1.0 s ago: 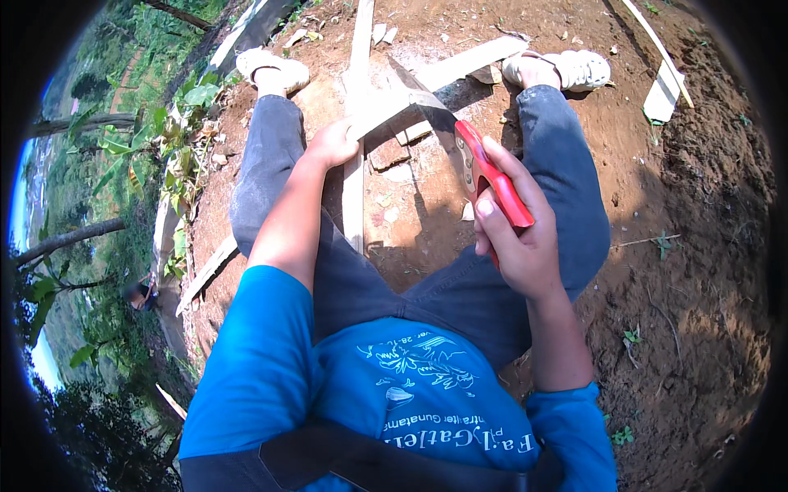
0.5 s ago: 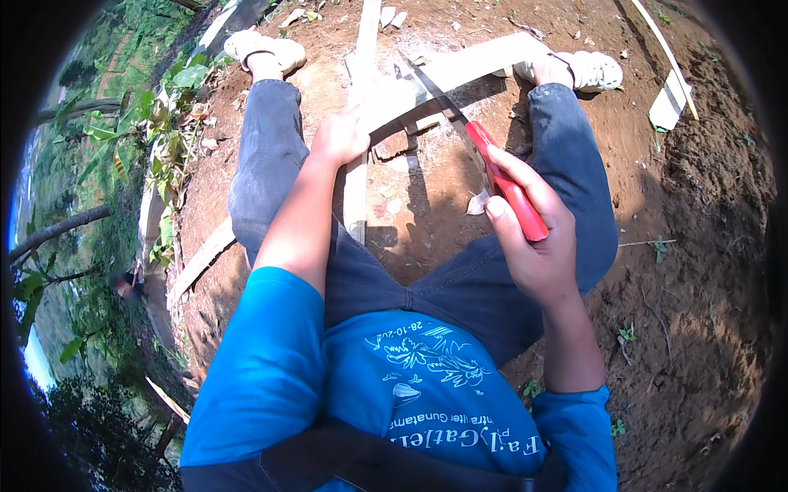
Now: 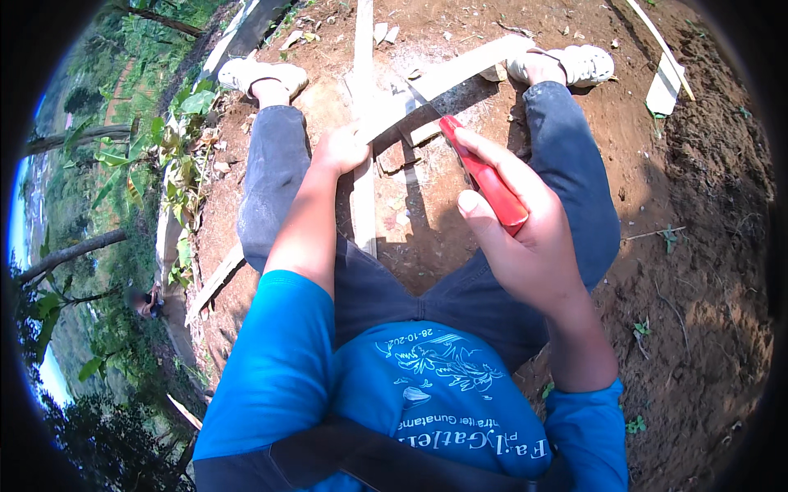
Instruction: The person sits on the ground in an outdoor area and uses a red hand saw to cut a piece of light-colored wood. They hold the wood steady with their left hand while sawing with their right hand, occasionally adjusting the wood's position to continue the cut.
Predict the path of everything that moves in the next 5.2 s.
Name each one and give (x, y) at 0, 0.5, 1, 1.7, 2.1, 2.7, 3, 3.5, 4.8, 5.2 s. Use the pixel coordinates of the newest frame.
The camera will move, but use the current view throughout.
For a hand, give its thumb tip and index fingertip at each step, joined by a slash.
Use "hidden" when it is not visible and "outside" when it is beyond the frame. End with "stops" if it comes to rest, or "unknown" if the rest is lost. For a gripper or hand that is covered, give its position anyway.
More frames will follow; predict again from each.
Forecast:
red-handled hand saw: (452, 130) (465, 156) (475, 156) (473, 161) (477, 154) (465, 140) (449, 141) (472, 163) (453, 148) (436, 122)
long light-colored wooden plank: (378, 117) (372, 137) (314, 174) (390, 125) (396, 120) (389, 106) (390, 108) (396, 113) (390, 118) (392, 118)
left hand: (364, 142)/(367, 124) (369, 158)/(364, 126) (454, 316)/(483, 293) (400, 116)/(386, 97) (402, 110)/(384, 98) (385, 98)/(373, 96) (388, 96)/(374, 98) (394, 103)/(384, 107) stops
right hand: (469, 205)/(468, 142) (500, 213)/(498, 169) (515, 207)/(511, 163) (499, 218)/(507, 166) (506, 213)/(513, 162) (478, 207)/(481, 150) (460, 204)/(464, 144) (498, 230)/(505, 173) (478, 199)/(485, 155) (457, 153)/(459, 117)

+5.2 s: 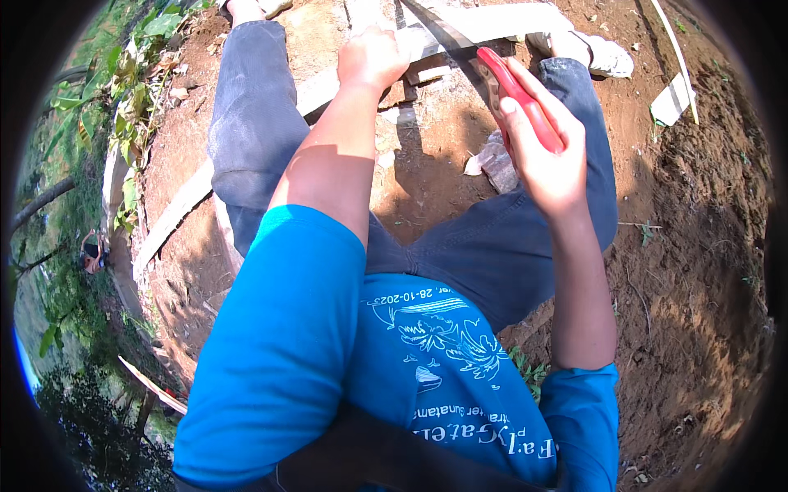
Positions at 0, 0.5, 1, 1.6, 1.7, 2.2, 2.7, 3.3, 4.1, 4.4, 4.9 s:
red-handled hand saw: (483, 64) (501, 100) (491, 80) (485, 70) (505, 106) (495, 83) (479, 66) (482, 70) (520, 151) (487, 83) (490, 87)
right hand: (502, 104)/(507, 67) (518, 168)/(527, 120) (510, 133)/(517, 92) (505, 120)/(511, 81) (527, 162)/(535, 120) (519, 142)/(526, 105) (491, 119)/(498, 81) (497, 124)/(506, 85) (534, 217)/(551, 169) (507, 156)/(516, 110) (503, 153)/(510, 108)

